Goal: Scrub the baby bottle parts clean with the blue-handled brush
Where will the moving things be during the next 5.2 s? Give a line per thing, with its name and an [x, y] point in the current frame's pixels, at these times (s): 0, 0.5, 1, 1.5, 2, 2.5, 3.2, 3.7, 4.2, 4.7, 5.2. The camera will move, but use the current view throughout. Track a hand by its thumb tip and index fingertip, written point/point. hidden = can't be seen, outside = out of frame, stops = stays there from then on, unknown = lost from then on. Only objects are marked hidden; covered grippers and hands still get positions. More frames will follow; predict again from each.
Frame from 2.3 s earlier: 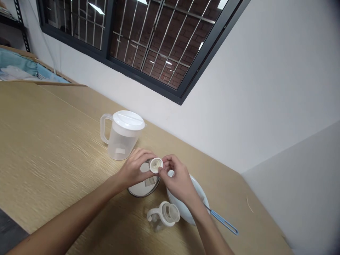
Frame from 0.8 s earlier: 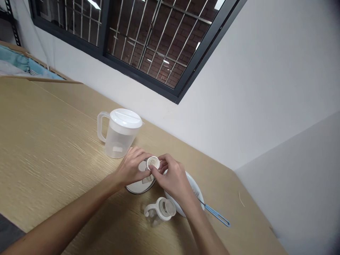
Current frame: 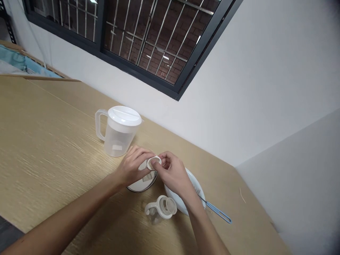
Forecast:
white screw ring with nipple: [154, 163] [154, 162] [155, 166] [154, 165] [154, 163] [154, 162] [160, 170] [160, 174] [160, 172] [160, 175] [164, 179]
left hand: [153, 163]/[156, 157] [155, 165]/[155, 157] [156, 168]/[156, 160] [154, 166]/[154, 159] [155, 165]/[154, 157] [158, 170]/[154, 157] [160, 174]/[161, 161] [161, 176]/[161, 165] [163, 180]/[161, 164] [165, 185]/[162, 165] [167, 192]/[167, 165]
right hand: [153, 161]/[156, 161] [155, 161]/[158, 157] [155, 162]/[159, 160] [152, 161]/[156, 159] [158, 163]/[162, 157] [173, 167]/[169, 160] [167, 173]/[166, 167] [163, 173]/[166, 173] [164, 173]/[166, 173] [169, 173]/[167, 169] [173, 190]/[163, 176]

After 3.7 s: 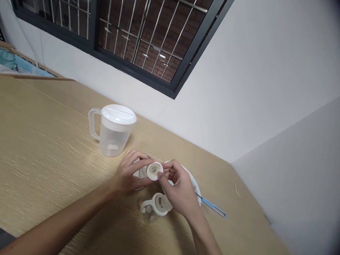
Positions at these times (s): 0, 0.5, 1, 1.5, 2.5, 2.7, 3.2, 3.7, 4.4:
white screw ring with nipple: [155, 171] [155, 170] [155, 173] [158, 176] [170, 202] [168, 200] [165, 201] [164, 204] [160, 202]
left hand: [156, 174]/[156, 162] [158, 178]/[155, 162] [160, 182]/[156, 163] [161, 189]/[161, 162] [163, 226]/[168, 180] [163, 222]/[168, 181] [161, 220]/[167, 188] [162, 221]/[164, 193] [160, 218]/[164, 192]
right hand: [157, 171]/[161, 170] [159, 171]/[160, 171] [164, 170]/[161, 167] [166, 187]/[157, 173] [168, 210]/[165, 198] [166, 208]/[161, 196] [164, 212]/[157, 199] [168, 213]/[156, 203] [164, 213]/[163, 209]

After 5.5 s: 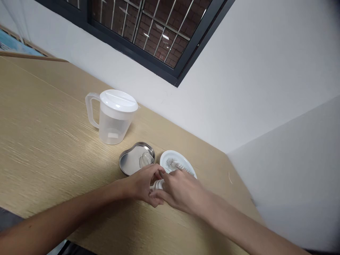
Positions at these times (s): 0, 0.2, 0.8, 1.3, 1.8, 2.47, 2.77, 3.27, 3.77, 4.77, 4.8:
right hand: [152, 189]/[166, 188] [149, 180]/[170, 192] [158, 183]/[165, 189] [167, 200]/[160, 183] [158, 174]/[167, 184] [160, 193]/[162, 190] [157, 176]/[160, 183] [162, 192]/[161, 182] [169, 191]/[158, 192] [155, 188]/[164, 191] [155, 189]/[165, 191]

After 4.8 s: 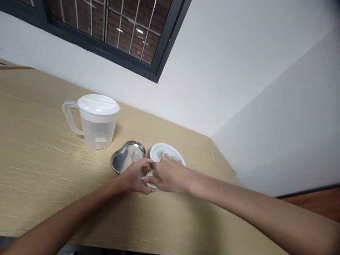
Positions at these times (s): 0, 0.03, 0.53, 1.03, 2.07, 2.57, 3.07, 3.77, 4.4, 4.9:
white screw ring with nipple: [151, 177] [151, 177] [152, 181] [155, 178] [152, 178] [152, 177] [150, 179] [157, 161] [157, 169] [155, 180]
clear baby bottle with white handles: [145, 181] [145, 180] [147, 182] [149, 182] [147, 182] [147, 183] [145, 182] [154, 184] [153, 179] [153, 185]
left hand: [152, 190]/[155, 167] [152, 190]/[155, 167] [154, 189]/[155, 168] [153, 190]/[154, 167] [154, 190]/[156, 166] [154, 190]/[155, 167] [153, 189]/[155, 166] [157, 187]/[154, 156] [156, 193]/[154, 158] [148, 196]/[155, 165]
right hand: [148, 179]/[156, 180] [147, 180]/[157, 180] [157, 182]/[150, 178] [162, 179]/[146, 170] [154, 181]/[154, 180] [150, 177]/[157, 170] [150, 176]/[155, 180] [170, 149]/[167, 164] [161, 178]/[155, 165] [173, 167]/[165, 159]

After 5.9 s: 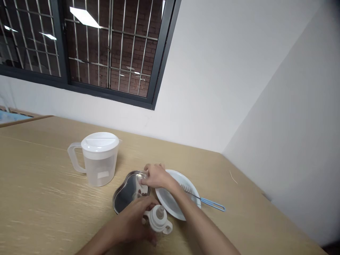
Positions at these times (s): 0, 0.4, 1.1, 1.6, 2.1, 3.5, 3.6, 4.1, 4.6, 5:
clear baby bottle with white handles: [157, 224] [158, 219] [158, 217] [155, 217] [156, 217] [158, 219] stops
clear dome bottle cap: [142, 182] [168, 185] [161, 208] [161, 211] [161, 210] stops
left hand: [155, 245]/[158, 211] [159, 239]/[160, 206] [161, 226]/[158, 203] [161, 225]/[158, 206] [160, 223]/[159, 206] [146, 196]/[148, 195] [142, 188]/[144, 196] [142, 187]/[139, 205] [142, 192]/[141, 205] [142, 192]/[139, 207]
right hand: [139, 180]/[143, 172] [170, 190]/[165, 176] [162, 219]/[159, 198] [168, 212]/[163, 201] [169, 214]/[166, 199] [188, 205]/[182, 203] [194, 198]/[188, 200] [191, 200]/[194, 215] [190, 205]/[186, 206] [184, 205]/[191, 224]

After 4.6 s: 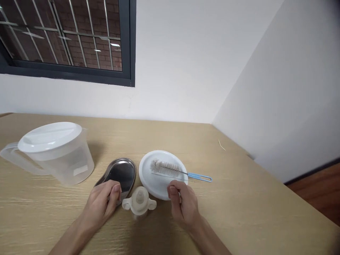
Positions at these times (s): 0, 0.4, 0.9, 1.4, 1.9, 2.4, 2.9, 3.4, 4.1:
white screw ring with nipple: [140, 200] [140, 200] [140, 200] [140, 200] [140, 199] [143, 209] [142, 207] [141, 207] [139, 200]
clear dome bottle cap: [140, 197] [140, 197] [140, 197] [140, 197] [140, 197] [144, 208] [143, 206] [143, 206] [140, 199]
left hand: [117, 185]/[118, 199] [116, 186]/[114, 203] [136, 211]/[133, 186] [135, 213]/[135, 186] [142, 213]/[141, 193] [143, 220]/[145, 199] [137, 221]/[137, 205] [140, 219]/[135, 206] [142, 210]/[137, 201]
right hand: [172, 188]/[168, 190] [166, 189]/[174, 207] [167, 192]/[164, 195] [158, 206]/[161, 210] [147, 213]/[152, 198] [138, 227]/[143, 194] [137, 219]/[139, 194] unknown

